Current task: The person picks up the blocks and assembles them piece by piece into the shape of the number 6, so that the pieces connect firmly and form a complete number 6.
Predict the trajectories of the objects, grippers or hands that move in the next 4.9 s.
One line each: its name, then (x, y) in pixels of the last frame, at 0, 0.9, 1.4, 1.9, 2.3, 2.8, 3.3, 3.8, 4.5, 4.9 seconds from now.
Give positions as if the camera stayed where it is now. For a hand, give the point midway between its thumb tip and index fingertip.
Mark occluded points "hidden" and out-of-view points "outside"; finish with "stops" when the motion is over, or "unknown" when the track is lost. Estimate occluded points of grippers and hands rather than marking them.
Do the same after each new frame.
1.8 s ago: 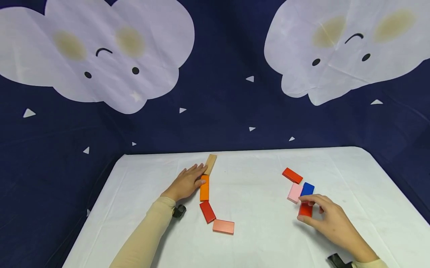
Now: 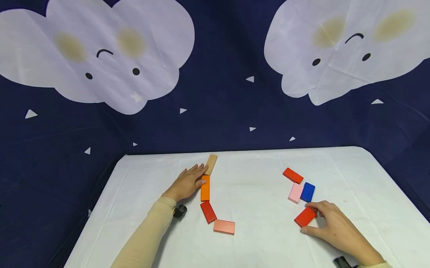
red rectangular block: (305, 217) (283, 215) (273, 216) (263, 217) (258, 218) (252, 220) (248, 221) stops
right hand: (304, 219) (282, 217) (271, 219) (263, 220) (257, 221) (251, 223) (247, 224) (246, 226) (246, 225) (248, 221)

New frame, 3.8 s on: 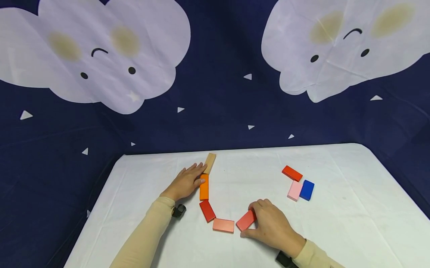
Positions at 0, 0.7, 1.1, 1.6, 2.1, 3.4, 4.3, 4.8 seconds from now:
right hand: (246, 224) (245, 224) (247, 220) (264, 200) (289, 188) (308, 188) stops

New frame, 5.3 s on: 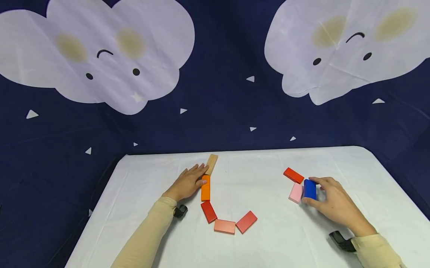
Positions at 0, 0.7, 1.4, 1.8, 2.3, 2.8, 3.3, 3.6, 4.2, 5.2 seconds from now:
blue rectangular block: (310, 190) (292, 191) (276, 194) (268, 195) (261, 198) (257, 201) (256, 202) stops
right hand: (308, 190) (288, 190) (274, 194) (266, 197) (259, 199) (254, 202) (253, 203) (253, 204) (258, 206) (264, 199)

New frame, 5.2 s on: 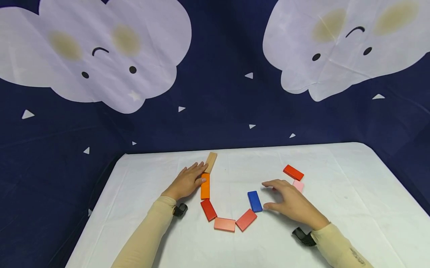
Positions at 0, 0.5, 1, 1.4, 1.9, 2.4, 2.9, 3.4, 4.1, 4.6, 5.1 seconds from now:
light pink rectangular block: (298, 186) (298, 186) (298, 186) (298, 186) (296, 188) (296, 188) (295, 187) (292, 184) (284, 181) (274, 177) (264, 177)
right hand: (264, 196) (282, 189) (292, 186) (296, 186) (296, 189) (294, 190) (294, 190) (291, 184) (284, 181) (274, 179) (262, 178)

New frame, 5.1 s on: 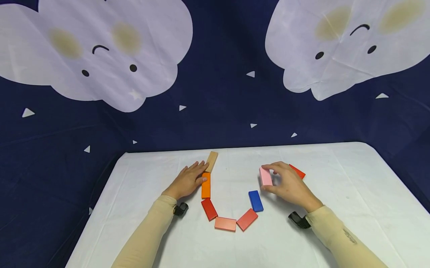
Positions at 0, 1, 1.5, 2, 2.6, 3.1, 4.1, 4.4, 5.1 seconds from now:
light pink rectangular block: (265, 177) (250, 180) (248, 182) stops
right hand: (263, 178) (248, 181) (246, 182) (244, 183) (244, 184) (244, 182) (246, 181) (250, 179) (274, 174)

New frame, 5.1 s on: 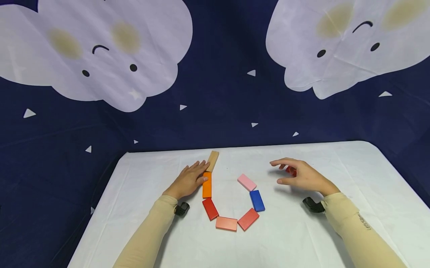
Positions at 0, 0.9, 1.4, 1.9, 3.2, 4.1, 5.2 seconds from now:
red rectangular block: (292, 171) (292, 171) (292, 171) (296, 172) (294, 172) (283, 166) (247, 173)
right hand: (275, 174) (292, 172) (292, 172) (297, 174) (295, 172) (283, 166) (246, 175)

